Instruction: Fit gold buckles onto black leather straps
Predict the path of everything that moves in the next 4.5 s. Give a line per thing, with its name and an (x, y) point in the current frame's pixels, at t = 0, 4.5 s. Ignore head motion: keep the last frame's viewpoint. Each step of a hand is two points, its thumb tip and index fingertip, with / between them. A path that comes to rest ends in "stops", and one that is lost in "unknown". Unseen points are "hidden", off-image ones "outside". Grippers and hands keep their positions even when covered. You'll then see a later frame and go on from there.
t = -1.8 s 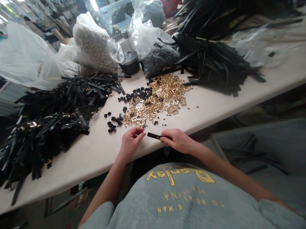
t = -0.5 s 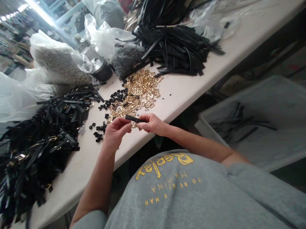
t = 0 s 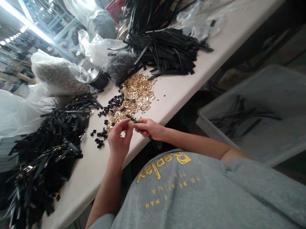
black leather strap: (138, 123) (142, 134)
gold buckle: (131, 124) (143, 134)
left hand: (132, 127)/(129, 120) (142, 135)/(142, 134)
right hand: (132, 126)/(137, 128) (145, 142)/(145, 139)

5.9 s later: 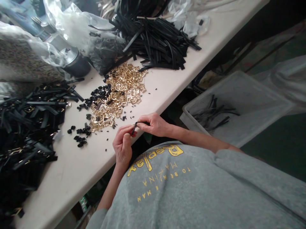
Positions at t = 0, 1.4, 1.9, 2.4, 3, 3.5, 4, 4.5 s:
black leather strap: (136, 125) (125, 110) (111, 114) (112, 120) (116, 110) (116, 111) (115, 109) (120, 115)
gold buckle: (135, 127) (128, 119) (126, 122) (127, 123) (128, 118) (125, 118) hidden hidden
small black keeper loop: hidden hidden hidden hidden (84, 130) (96, 124) (118, 119) (127, 123)
left hand: (129, 132)/(134, 130) (128, 120)/(128, 122) (124, 129)/(120, 122) (118, 128)/(119, 126) (86, 130)/(86, 129) (99, 125)/(94, 127) (117, 120)/(116, 122) (127, 125)/(125, 122)
right hand: (137, 126)/(143, 130) (124, 120)/(122, 121) (123, 125)/(123, 127) (127, 126)/(130, 129) (124, 120)/(130, 123) (122, 121)/(128, 124) (124, 120)/(126, 123) (132, 124)/(133, 126)

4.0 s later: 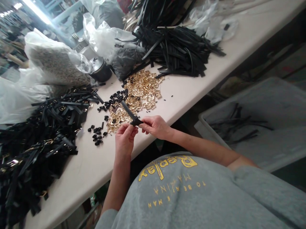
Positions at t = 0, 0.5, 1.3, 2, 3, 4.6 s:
black leather strap: (131, 114) (135, 120) (136, 120) (135, 121) (132, 126) (124, 127)
small black keeper loop: (133, 125) (141, 128) (144, 127) (143, 127) (143, 128) (135, 128)
left hand: (132, 125)/(131, 127) (142, 131)/(139, 127) (144, 130)/(141, 126) (143, 130)/(141, 128) (141, 127)/(140, 124) (128, 128)/(132, 127)
right hand: (138, 126)/(140, 128) (146, 130)/(147, 132) (147, 128)/(149, 130) (148, 130)/(148, 133) (149, 130)/(146, 133) (139, 128)/(140, 125)

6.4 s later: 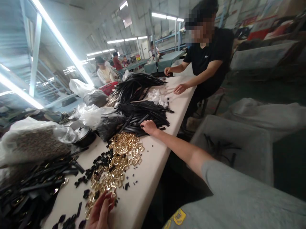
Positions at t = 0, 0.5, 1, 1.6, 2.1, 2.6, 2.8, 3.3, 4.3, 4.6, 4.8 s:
black leather strap: (143, 125) (133, 132) (135, 154) (148, 173) (132, 175) (130, 204) (130, 205) (133, 213) (134, 205) (133, 206) (137, 187)
left hand: (108, 201)/(105, 194) (113, 192)/(112, 185) (138, 170)/(135, 166) (133, 193)/(127, 181) (128, 207)/(123, 205) (109, 226)/(115, 216) (116, 223)/(114, 222) (122, 221)/(120, 221) (127, 211)/(132, 219) (127, 210)/(132, 215) (112, 217)/(121, 216)
right hand: (141, 128)/(141, 127) (130, 134)/(127, 134) (137, 134)/(127, 137) (152, 164)/(151, 149) (152, 179)/(150, 179) (139, 192)/(130, 193) (134, 205)/(128, 198) (131, 216)/(133, 211) (134, 210)/(130, 207) (134, 206)/(134, 208) (136, 188)/(136, 191)

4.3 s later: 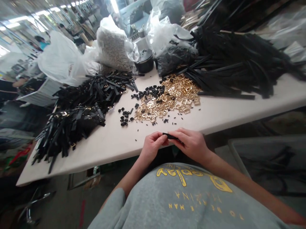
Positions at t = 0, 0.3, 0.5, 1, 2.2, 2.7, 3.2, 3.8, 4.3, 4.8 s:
black leather strap: (173, 137) (171, 136) (180, 128) (190, 120) (189, 122) (178, 125) (180, 125) (178, 134) (170, 141) (169, 141)
small black keeper loop: hidden hidden hidden hidden (151, 103) (163, 118) (165, 120) (168, 133) hidden hidden
left hand: (167, 135)/(166, 141) (167, 135)/(167, 139) (159, 130)/(163, 135) (140, 120)/(141, 122) (151, 103)/(149, 101) (163, 116)/(160, 114) (164, 119)/(160, 119) (168, 134)/(164, 131) (170, 144)/(166, 140) (164, 140)/(161, 139)
right hand: (171, 139)/(169, 135) (172, 137)/(170, 138) (179, 128)/(177, 130) (188, 119)/(187, 122) (185, 120)/(183, 122) (171, 122)/(171, 124) (173, 121)/(173, 123) (174, 135)/(173, 138) (171, 137)/(166, 129) (166, 143)/(170, 145)

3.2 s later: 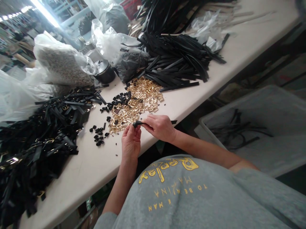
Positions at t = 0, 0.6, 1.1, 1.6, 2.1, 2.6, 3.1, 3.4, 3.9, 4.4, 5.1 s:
black leather strap: (149, 125) (151, 134) (145, 144) (145, 143) (150, 136) (152, 136) (150, 140) (149, 138) (145, 132) (146, 134) (141, 135)
small black keeper loop: (135, 125) (142, 137) hidden hidden hidden hidden hidden hidden hidden hidden hidden
gold buckle: hidden hidden hidden hidden hidden (130, 127) (133, 128) (135, 128) (142, 131) (142, 134) (140, 136)
left hand: (133, 125)/(131, 126) (141, 138)/(139, 136) (145, 147)/(143, 143) (139, 145)/(138, 144) (130, 128)/(129, 128) (127, 127)/(128, 127) (133, 125)/(131, 125) (134, 126)/(133, 125) (138, 130)/(134, 125) (141, 135)/(139, 133) (139, 134)/(138, 133)
right hand: (141, 124)/(144, 125) (147, 137)/(148, 139) (146, 140)/(139, 134) (144, 146)/(149, 146) (147, 139)/(150, 141) (148, 139)/(152, 142) (142, 137)/(144, 141) (140, 132)/(143, 137) (141, 132)/(144, 137) (144, 136)/(144, 138) (143, 137)/(144, 140)

